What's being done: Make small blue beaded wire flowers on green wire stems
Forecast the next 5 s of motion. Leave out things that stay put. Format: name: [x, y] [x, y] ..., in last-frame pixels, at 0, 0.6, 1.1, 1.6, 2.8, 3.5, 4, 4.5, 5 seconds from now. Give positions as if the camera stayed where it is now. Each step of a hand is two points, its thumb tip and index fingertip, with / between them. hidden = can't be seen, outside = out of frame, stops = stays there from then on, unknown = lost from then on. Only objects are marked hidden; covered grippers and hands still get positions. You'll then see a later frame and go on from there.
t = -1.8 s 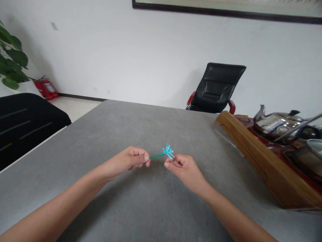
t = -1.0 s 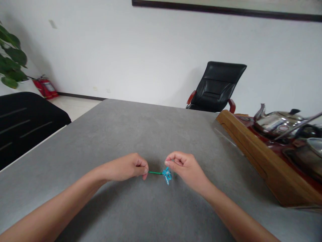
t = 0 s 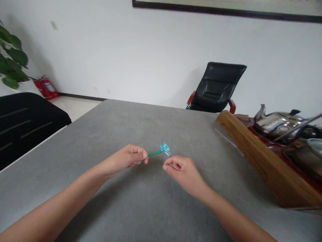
blue beaded flower on green wire stem: [163, 150] [166, 180] [162, 172] [162, 154] [166, 180] [162, 158] [164, 154] stops
left hand: [150, 154]/[146, 164] [148, 177]/[144, 187] [146, 170]/[143, 180] [149, 156]/[144, 166] [148, 175]/[144, 186] [149, 161]/[146, 170] [151, 161]/[154, 163] [157, 160]/[158, 161] [160, 155]/[159, 160]

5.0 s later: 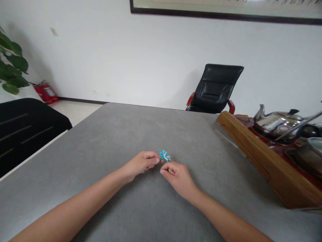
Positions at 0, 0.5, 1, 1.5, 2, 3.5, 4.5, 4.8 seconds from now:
blue beaded flower on green wire stem: [164, 157] [148, 138] [137, 124] [142, 129] [153, 140] [157, 178] [153, 153] [154, 147]
left hand: [163, 158]/[161, 163] [148, 142]/[147, 146] [135, 129]/[136, 131] [138, 133]/[139, 137] [151, 145]/[150, 151] [148, 174]/[149, 181] [146, 155]/[145, 163] [148, 151]/[146, 158]
right hand: [164, 171]/[163, 176] [172, 158]/[171, 164] [204, 154]/[203, 159] [212, 158]/[213, 151] [150, 151]/[152, 150] [156, 166]/[159, 168] [158, 166]/[156, 170] [158, 166]/[158, 171]

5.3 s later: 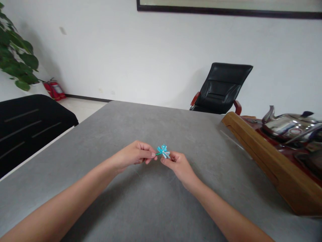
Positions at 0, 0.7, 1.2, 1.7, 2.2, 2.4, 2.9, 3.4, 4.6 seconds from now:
blue beaded flower on green wire stem: [162, 152] [161, 178] [159, 153] [161, 148] [164, 177] [162, 179] [160, 152] [159, 145] [164, 150]
left hand: [157, 156]/[157, 161] [152, 175]/[152, 182] [152, 155]/[151, 161] [156, 152]/[155, 157] [153, 175]/[156, 183] [152, 176]/[154, 184] [153, 153]/[152, 161] [155, 148]/[155, 152] [159, 154]/[155, 157]
right hand: [161, 159]/[163, 162] [162, 159]/[163, 163] [162, 165]/[161, 169] [162, 158]/[165, 162] [160, 161]/[162, 164] [161, 162]/[162, 166] [161, 165]/[162, 171] [161, 164]/[164, 168] [162, 159]/[164, 161]

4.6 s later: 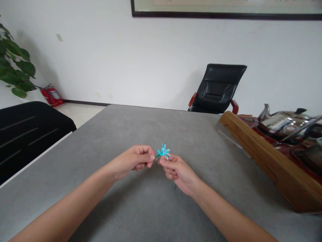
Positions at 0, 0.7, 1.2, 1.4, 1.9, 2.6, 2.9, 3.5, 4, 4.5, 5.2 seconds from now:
blue beaded flower on green wire stem: [162, 153] [162, 177] [160, 150] [159, 147] [163, 155] [165, 182] [162, 168] [163, 158] [166, 165] [169, 184] [165, 160]
left hand: [156, 157]/[153, 161] [150, 173]/[151, 180] [152, 153]/[151, 159] [153, 151]/[151, 156] [158, 157]/[155, 163] [156, 178]/[157, 186] [155, 166]/[154, 175] [158, 161]/[155, 166] [157, 168]/[160, 170] [158, 184]/[161, 188] [160, 164]/[160, 170]
right hand: [160, 162]/[162, 164] [158, 168]/[161, 173] [162, 163]/[161, 166] [163, 164]/[161, 168] [161, 160]/[164, 164] [159, 167]/[160, 171] [163, 161]/[163, 166] [166, 168]/[164, 171] [165, 167]/[167, 169] [163, 172]/[165, 174] [168, 169]/[166, 173]

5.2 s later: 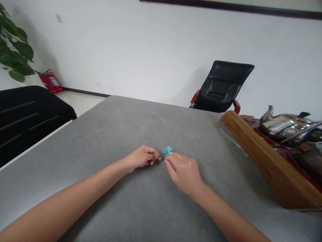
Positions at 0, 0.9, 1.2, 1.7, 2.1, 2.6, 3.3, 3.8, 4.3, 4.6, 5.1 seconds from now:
blue beaded flower on green wire stem: [166, 153] [169, 166] [170, 177] [163, 168] [165, 151] [167, 152] [169, 176] [166, 145] [170, 147] [174, 166] [171, 173]
left hand: [161, 156]/[161, 161] [159, 167]/[161, 172] [159, 176]/[160, 182] [161, 169]/[161, 174] [159, 156]/[159, 162] [159, 157]/[160, 162] [159, 173]/[160, 181] [158, 150]/[158, 156] [161, 151]/[161, 157] [163, 164]/[162, 172] [159, 169]/[155, 178]
right hand: [168, 161]/[166, 164] [165, 160]/[166, 164] [163, 163]/[165, 166] [166, 161]/[164, 165] [166, 163]/[165, 166] [165, 158]/[167, 162] [166, 159]/[166, 162] [168, 158]/[165, 162] [169, 155]/[171, 158] [167, 156]/[167, 160] [166, 159]/[167, 164]

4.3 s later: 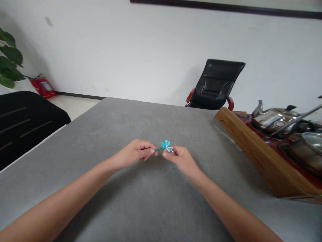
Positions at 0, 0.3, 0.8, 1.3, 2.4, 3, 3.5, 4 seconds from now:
blue beaded flower on green wire stem: [165, 147] [169, 164] [166, 172] [161, 152] [169, 169] [164, 174] [162, 149] [166, 151]
left hand: [156, 150]/[156, 157] [157, 163]/[157, 171] [154, 169]/[151, 178] [149, 154]/[151, 161] [156, 166]/[157, 174] [152, 168]/[152, 178] [151, 152]/[151, 159] [157, 155]/[157, 161]
right hand: [164, 154]/[166, 157] [162, 155]/[163, 159] [161, 158]/[162, 163] [162, 159]/[160, 162] [160, 158]/[161, 162] [160, 158]/[160, 163] [162, 160]/[160, 163] [161, 157]/[163, 159]

